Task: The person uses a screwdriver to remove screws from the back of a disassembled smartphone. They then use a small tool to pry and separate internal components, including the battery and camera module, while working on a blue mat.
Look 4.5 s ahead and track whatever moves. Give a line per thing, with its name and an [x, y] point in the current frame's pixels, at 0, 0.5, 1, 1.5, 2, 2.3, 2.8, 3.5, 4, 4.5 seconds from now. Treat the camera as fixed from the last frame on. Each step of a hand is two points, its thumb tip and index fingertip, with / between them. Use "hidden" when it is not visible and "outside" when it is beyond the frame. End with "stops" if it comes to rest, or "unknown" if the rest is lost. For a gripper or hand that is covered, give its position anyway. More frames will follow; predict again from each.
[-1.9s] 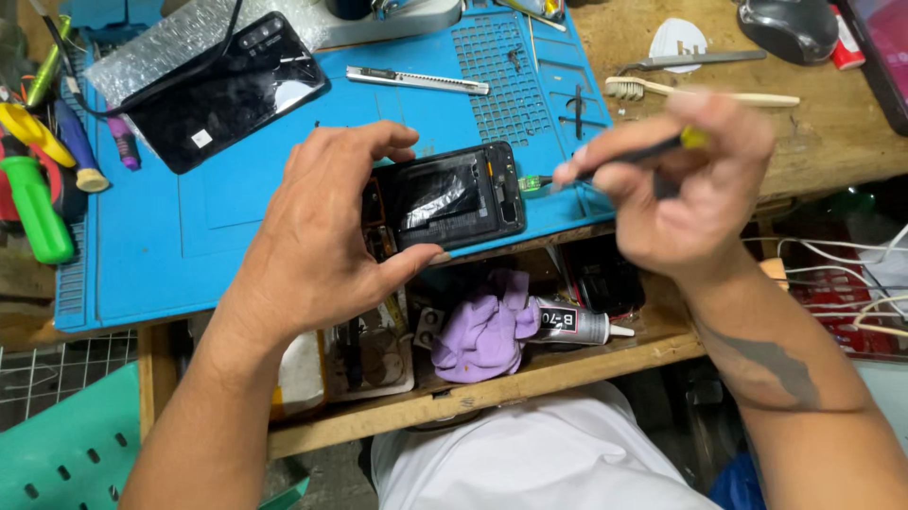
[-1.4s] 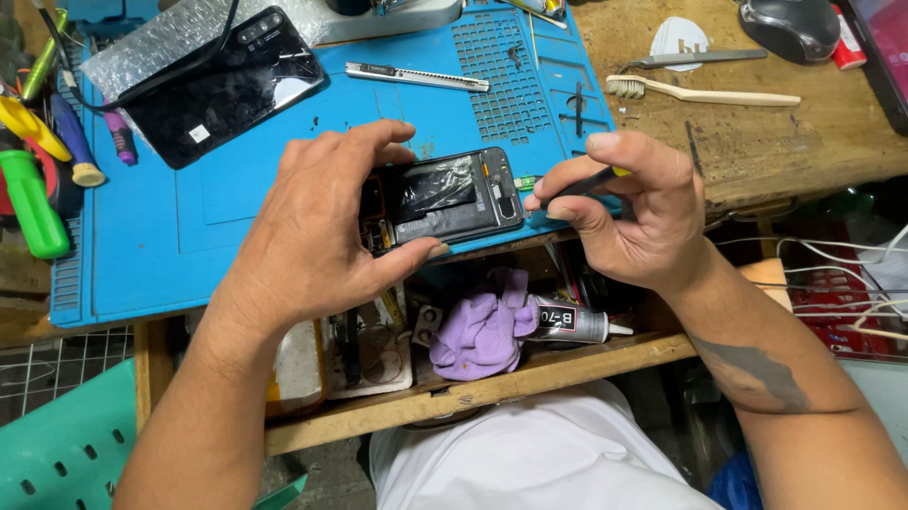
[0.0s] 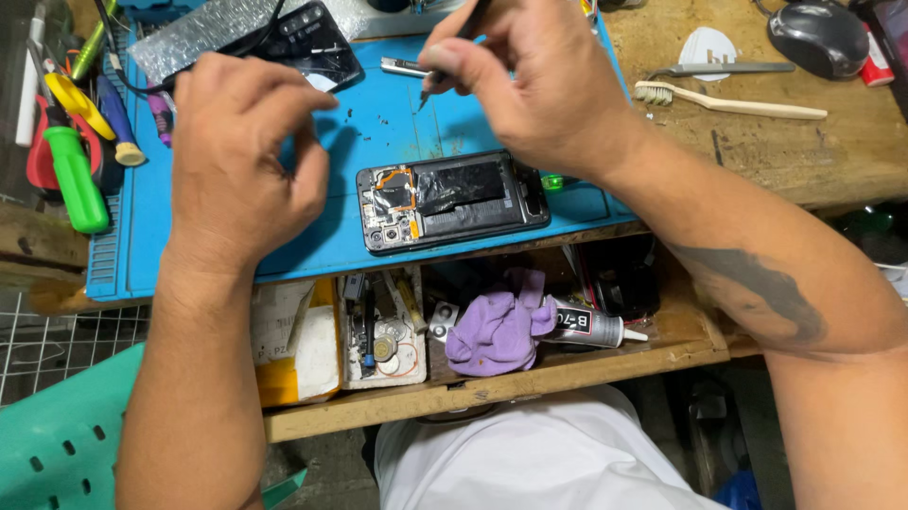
black precision screwdriver with yellow cap: [461, 35] [450, 43] [448, 48] [479, 55] [507, 85] [506, 91] [510, 54] [437, 41] [458, 68] [531, 100]
left hand: [298, 139]/[321, 113] [373, 171]/[372, 143] [370, 165]/[371, 127] [424, 156]/[407, 145] [441, 168]/[424, 169] [441, 169]/[424, 169] [376, 141]/[365, 133] [351, 144]/[358, 130] [416, 153]/[402, 137] [447, 166]/[426, 165]
right hand: [445, 58]/[443, 61] [437, 68]/[449, 23] [430, 70]/[441, 19] [465, 76]/[488, 17] [473, 116]/[525, 57] [473, 127]/[526, 72] [471, 80]/[510, 34] [424, 64]/[427, 11] [443, 88]/[468, 20] [500, 130]/[552, 63]

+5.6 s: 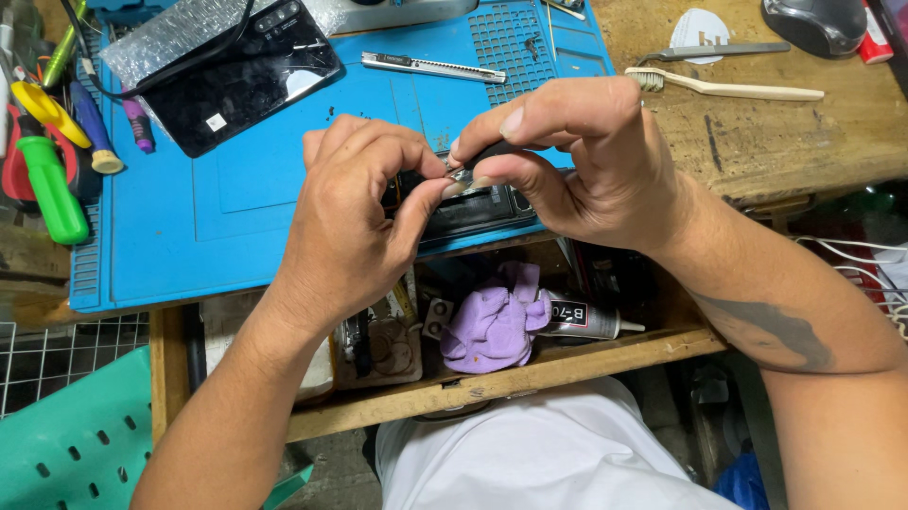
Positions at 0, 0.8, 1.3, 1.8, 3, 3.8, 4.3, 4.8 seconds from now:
black precision screwdriver with yellow cap: [504, 149] [561, 102] [557, 103] [563, 105] [578, 156] [561, 193] [569, 176] [577, 109]
opened smartphone with exposed battery: [454, 205] [448, 175] [449, 172] [453, 173] [464, 171] [460, 170] [449, 190] [449, 190]
left hand: [449, 189]/[433, 177] [496, 253]/[518, 200] [499, 253]/[518, 199] [517, 266]/[507, 190] [497, 204]/[479, 206] [491, 210]/[478, 203] [504, 239]/[467, 165] [421, 213]/[376, 139]
right hand: [491, 170]/[524, 116] [538, 123]/[564, 50] [535, 119]/[557, 52] [542, 125]/[567, 56] [571, 180]/[616, 107] [556, 220]/[591, 162] [554, 200]/[600, 133] [554, 131]/[597, 57]

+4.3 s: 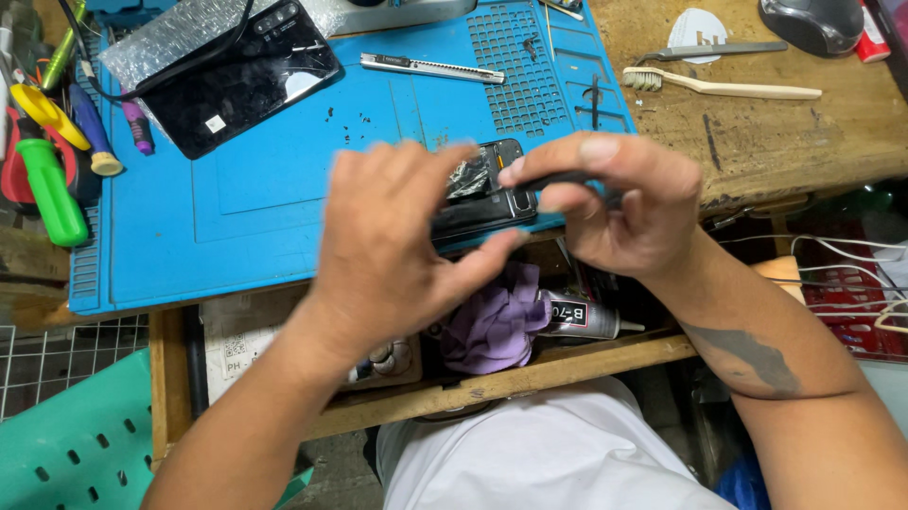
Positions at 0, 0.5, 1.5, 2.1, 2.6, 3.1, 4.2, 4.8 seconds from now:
black precision screwdriver with yellow cap: [565, 178] [573, 111] [550, 119] [547, 111] [545, 109] [530, 123] [673, 77] [359, 37]
opened smartphone with exposed battery: [454, 195] [454, 195] [454, 195] [445, 196] [440, 195] [439, 199] [435, 197] [421, 201]
left hand: [500, 241]/[463, 166] [417, 214]/[372, 140] [454, 243]/[430, 124] [459, 276]/[451, 173] [374, 251]/[359, 149] [370, 264]/[364, 168] [376, 265]/[358, 165] [284, 143]/[287, 117]
right hand: [549, 202]/[595, 135] [550, 133]/[593, 59] [524, 140]/[559, 69] [515, 137]/[544, 59] [498, 154]/[543, 62] [507, 137]/[515, 91] [625, 86]/[663, 58] [343, 49]/[349, 38]

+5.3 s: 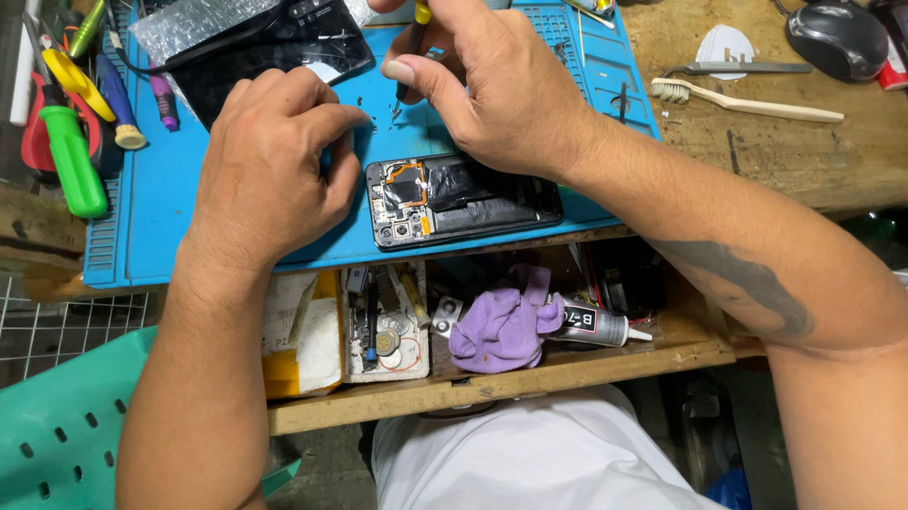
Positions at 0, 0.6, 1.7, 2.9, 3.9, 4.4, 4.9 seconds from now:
black precision screwdriver with yellow cap: [413, 42] [551, 84] [606, 180] [672, 141] [628, 180] [620, 180] [602, 188]
opened smartphone with exposed battery: [463, 200] [463, 200] [463, 200] [463, 200] [482, 196] stops
left hand: [348, 149]/[354, 129] [451, 178]/[427, 135] [510, 212]/[499, 198] [347, 209]/[407, 179] [448, 257]/[433, 144] [447, 254]/[437, 151] [447, 254]/[440, 149]
right hand: [406, 67]/[395, 15] [555, 99]/[586, 40] [595, 195]/[644, 143] [648, 152]/[729, 100] [615, 189]/[650, 120] [602, 187]/[629, 126] [559, 220]/[598, 148]

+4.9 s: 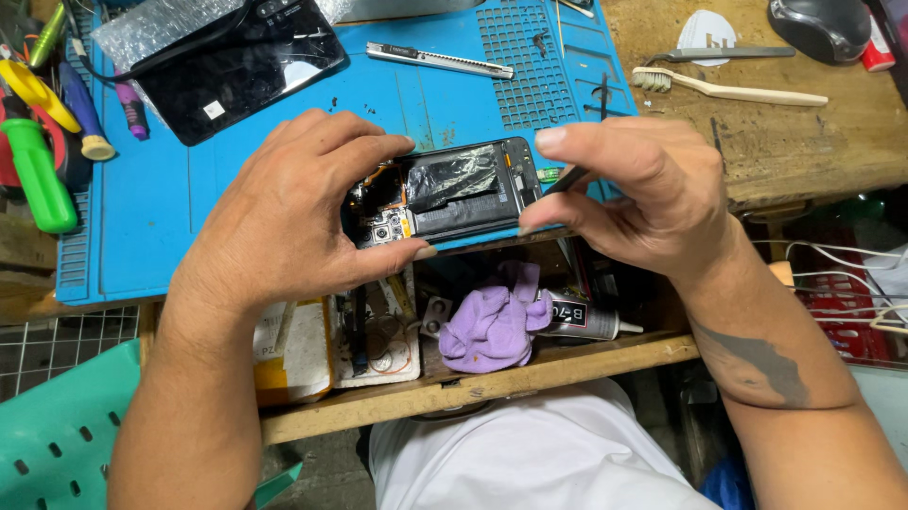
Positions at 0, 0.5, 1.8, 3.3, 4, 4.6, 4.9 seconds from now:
black precision screwdriver with yellow cap: [566, 181] [569, 172] [568, 172] [574, 193] [394, 24] [369, 29] [391, 31]
left hand: [418, 255]/[403, 147] [418, 255]/[400, 148] [412, 256]/[397, 150] [480, 229]/[471, 221] [317, 139]/[335, 125] [317, 135]/[320, 109] [355, 140]/[340, 120]
right hand: [527, 216]/[558, 141] [532, 209]/[573, 133] [557, 190]/[560, 140] [547, 216]/[615, 151] [377, 44]/[388, 25] [355, 41]/[363, 31] [376, 55]/[383, 28]

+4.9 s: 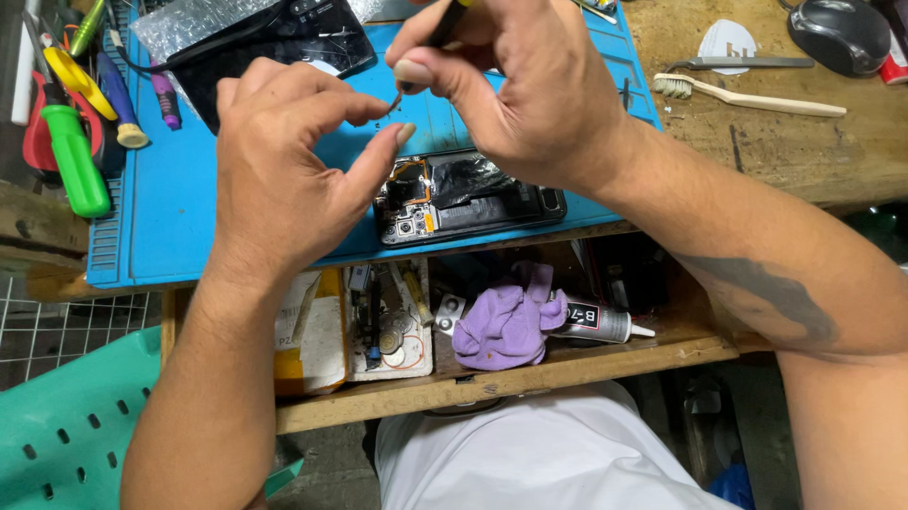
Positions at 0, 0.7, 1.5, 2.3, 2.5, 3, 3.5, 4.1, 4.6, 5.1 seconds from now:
black precision screwdriver with yellow cap: [440, 33] [556, 152] [611, 178] [597, 177] [595, 183] [603, 167] [565, 260] [528, 213] [596, 139] [577, 194]
opened smartphone with exposed battery: [468, 195] [468, 195] [494, 180] [494, 175] [493, 175] [498, 174] [471, 199] [468, 191] [479, 197] [489, 214]
left hand: [393, 138]/[380, 118] [483, 194]/[465, 188] [508, 264]/[522, 216] [506, 262]/[523, 216] [508, 261]/[522, 216] [501, 263]/[522, 185] [421, 252]/[416, 164] [421, 252]/[405, 131] [437, 252]/[430, 141] [461, 232]/[464, 203]
right hand: [423, 56]/[434, 30] [547, 175]/[584, 114] [592, 190]/[628, 126] [568, 212]/[604, 147] [563, 242]/[605, 145] [581, 187]/[600, 126] [579, 258]/[539, 226] [523, 227]/[487, 168] [579, 158]/[558, 144] [568, 198]/[546, 177]

